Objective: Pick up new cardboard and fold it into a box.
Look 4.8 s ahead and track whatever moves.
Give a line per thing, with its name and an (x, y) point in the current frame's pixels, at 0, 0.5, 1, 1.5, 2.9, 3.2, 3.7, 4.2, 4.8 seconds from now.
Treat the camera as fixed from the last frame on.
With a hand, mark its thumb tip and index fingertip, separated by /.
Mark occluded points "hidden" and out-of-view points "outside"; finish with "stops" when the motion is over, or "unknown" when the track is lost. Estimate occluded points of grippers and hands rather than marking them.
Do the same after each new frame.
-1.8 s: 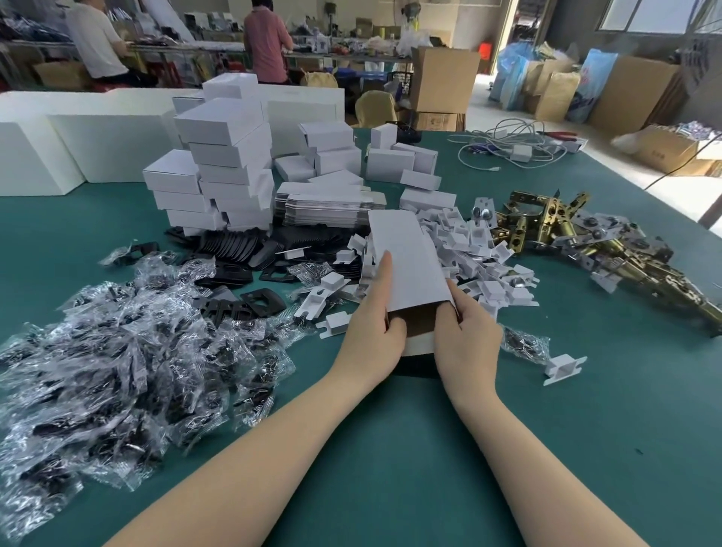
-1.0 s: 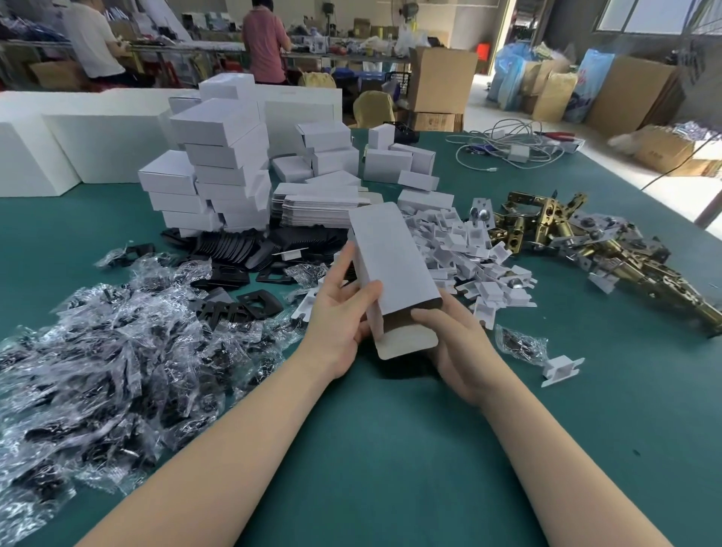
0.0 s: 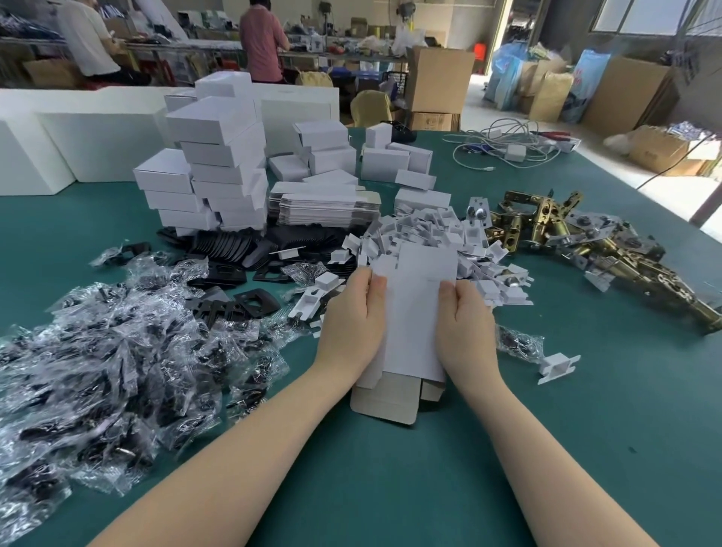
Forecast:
white cardboard box: (408, 321) (405, 295) (404, 272) (402, 285) (413, 289) (415, 292) (397, 290) (402, 290) (406, 288)
left hand: (377, 275)/(374, 302) (368, 277)/(376, 281) (399, 289)/(355, 250) (384, 292)/(389, 266) (390, 307)/(390, 282) (407, 317)/(391, 307) (379, 294)/(372, 290) (393, 301)/(394, 287) (394, 289)/(398, 286)
right hand: (448, 280)/(444, 310) (436, 282)/(437, 312) (413, 296)/(438, 262) (440, 284)/(430, 276) (432, 307)/(443, 287) (431, 321)/(444, 305) (418, 320)/(420, 278) (413, 324)/(412, 302) (413, 305)/(417, 280)

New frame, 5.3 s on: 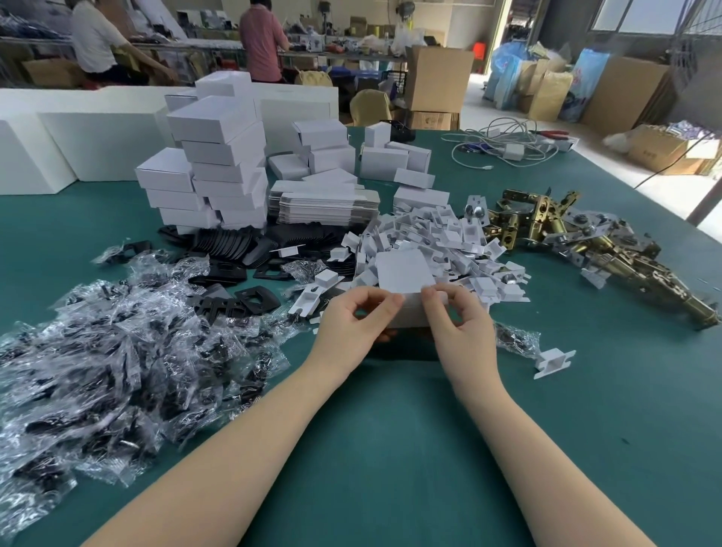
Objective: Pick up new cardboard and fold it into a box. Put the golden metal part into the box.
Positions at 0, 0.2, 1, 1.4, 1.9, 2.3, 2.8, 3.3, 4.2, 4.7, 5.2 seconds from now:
white cardboard box: (405, 286) (399, 291) (387, 268) (394, 299) (396, 300) (397, 302) (398, 302) (387, 298) (391, 299) (403, 291) (402, 289)
left hand: (399, 294)/(400, 302) (403, 311)/(404, 305) (412, 340)/(409, 251) (411, 332)/(380, 262) (414, 335)/(382, 266) (416, 338)/(385, 269) (413, 337)/(387, 269) (399, 333)/(374, 266) (397, 294)/(363, 236) (410, 308)/(376, 250) (407, 306)/(375, 247)
right hand: (425, 288)/(420, 301) (424, 302)/(423, 295) (430, 287)/(446, 256) (437, 278)/(435, 264) (444, 278)/(440, 257) (440, 282)/(440, 262) (439, 283)/(440, 258) (395, 327)/(420, 263) (405, 303)/(409, 277) (507, 248)/(512, 259) (501, 243)/(510, 248)

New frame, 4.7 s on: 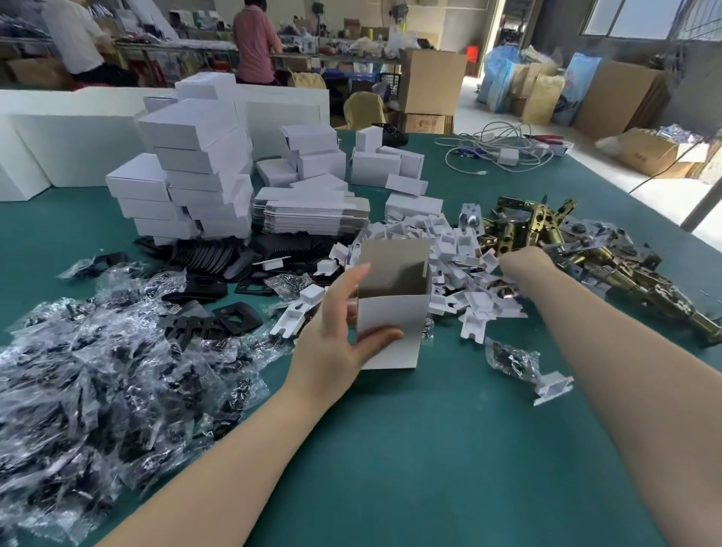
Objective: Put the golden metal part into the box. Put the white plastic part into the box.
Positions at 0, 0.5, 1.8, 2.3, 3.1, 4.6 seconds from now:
golden metal latch: (505, 238) (495, 236) (403, 243) (386, 269) hidden hidden
white plastic part: hidden hidden hidden hidden (454, 305) (403, 275)
left hand: (400, 330)/(363, 267) (397, 328)/(362, 265) (379, 309)/(361, 260) stops
right hand: (503, 259)/(509, 271) (497, 253)/(506, 259) (421, 204)/(406, 189) (398, 228)/(384, 217) (444, 322)/(440, 297) (393, 271)/(387, 270)

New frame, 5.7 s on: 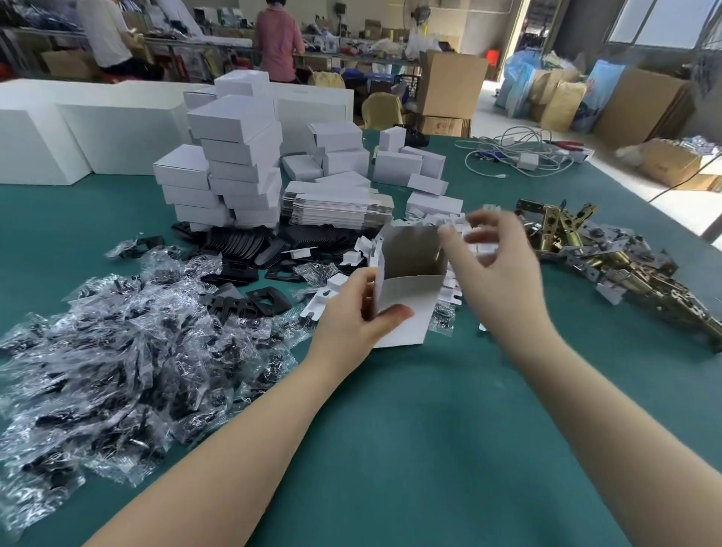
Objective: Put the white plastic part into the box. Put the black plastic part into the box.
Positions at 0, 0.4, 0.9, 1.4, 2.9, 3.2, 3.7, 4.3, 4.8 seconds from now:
black plastic plate: (270, 301) (270, 301) (280, 285) (309, 239) (354, 214) (435, 274) (433, 259) stops
left hand: (412, 306)/(394, 278) (358, 237)/(367, 227) (279, 302)/(254, 281) (298, 234)/(302, 232) (353, 214)/(348, 170) (430, 267)/(443, 258) (432, 245)/(447, 247) (433, 250)/(447, 250) (434, 244)/(450, 247)
right hand: (445, 226)/(463, 214) (394, 327)/(415, 305) (397, 322)/(421, 294) (398, 325)/(418, 302) (398, 323)/(416, 304) (396, 325)/(417, 302) (403, 314)/(417, 295) (402, 313)/(416, 293) (404, 312)/(422, 285)

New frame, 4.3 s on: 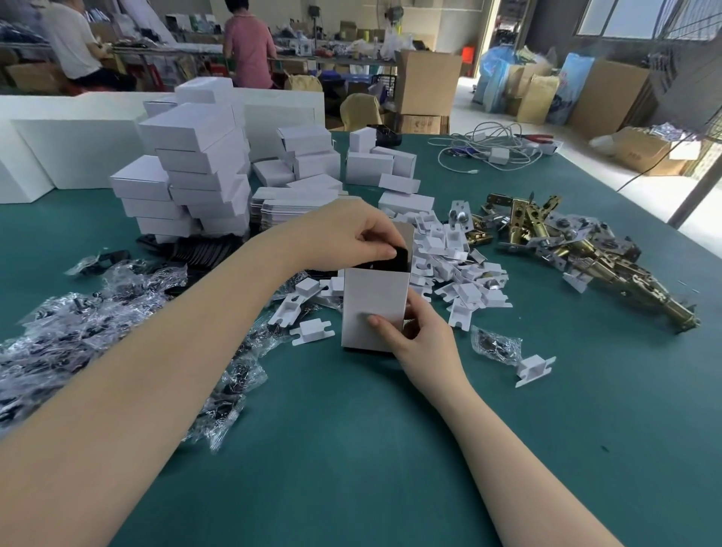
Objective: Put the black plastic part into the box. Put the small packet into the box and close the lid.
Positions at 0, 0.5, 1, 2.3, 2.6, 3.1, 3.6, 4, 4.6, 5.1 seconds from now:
small clear packet: hidden hidden hidden (262, 337) (268, 337) (256, 302) (385, 267) (385, 276) hidden hidden
left hand: (393, 249)/(407, 249) (393, 243)/(410, 245) (388, 229)/(405, 231) (260, 316)/(244, 322) (268, 335)/(262, 330) (247, 304)/(249, 306) (374, 261)/(381, 255) (378, 257)/(381, 260) (349, 255)/(382, 231) (346, 278)/(349, 261)
right hand: (367, 314)/(379, 293) (370, 313)/(388, 285) (377, 309)/(393, 286) (365, 324)/(384, 296) (366, 324)/(382, 297) (367, 324)/(382, 296) (366, 326)/(382, 298) (368, 323)/(381, 293) (369, 319)/(379, 291) (395, 301)/(397, 261)

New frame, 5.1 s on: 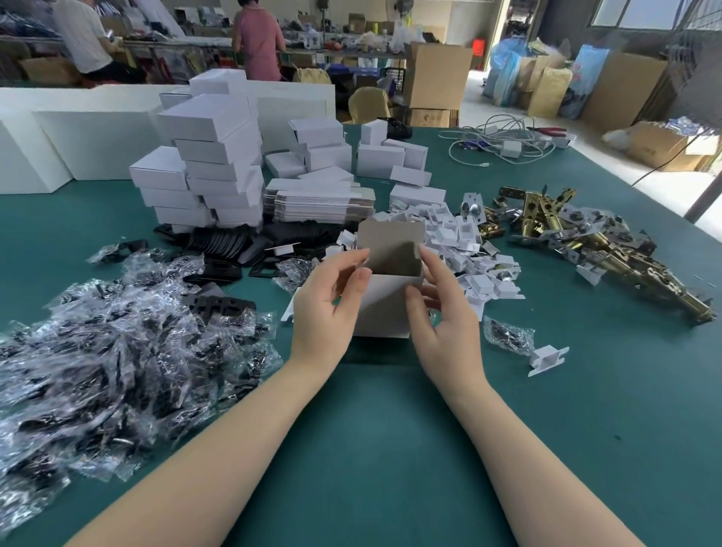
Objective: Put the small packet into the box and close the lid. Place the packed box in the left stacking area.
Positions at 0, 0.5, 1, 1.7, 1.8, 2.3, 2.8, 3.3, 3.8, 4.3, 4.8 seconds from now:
white cardboard box: (387, 290) (387, 290) (387, 299) (388, 299) (389, 299) (388, 300) (387, 298) (387, 302) (387, 300) (388, 290) (181, 89)
left hand: (362, 266)/(366, 249) (358, 261)/(345, 221) (373, 280)/(373, 268) (379, 271)/(377, 256) (386, 284)/(381, 264) (380, 283)/(376, 252) (370, 266)/(376, 248) (367, 271)/(376, 257) (364, 272)/(372, 263) (385, 316)/(363, 246) (191, 118)/(178, 106)
right hand: (410, 290)/(412, 249) (416, 260)/(418, 226) (408, 285)/(410, 282) (410, 259)/(410, 255) (411, 263)/(408, 258) (411, 280)/(408, 255) (408, 264)/(412, 246) (405, 271)/(412, 264) (405, 282)/(404, 270) (393, 335)/(407, 267) (400, 318)/(404, 284)

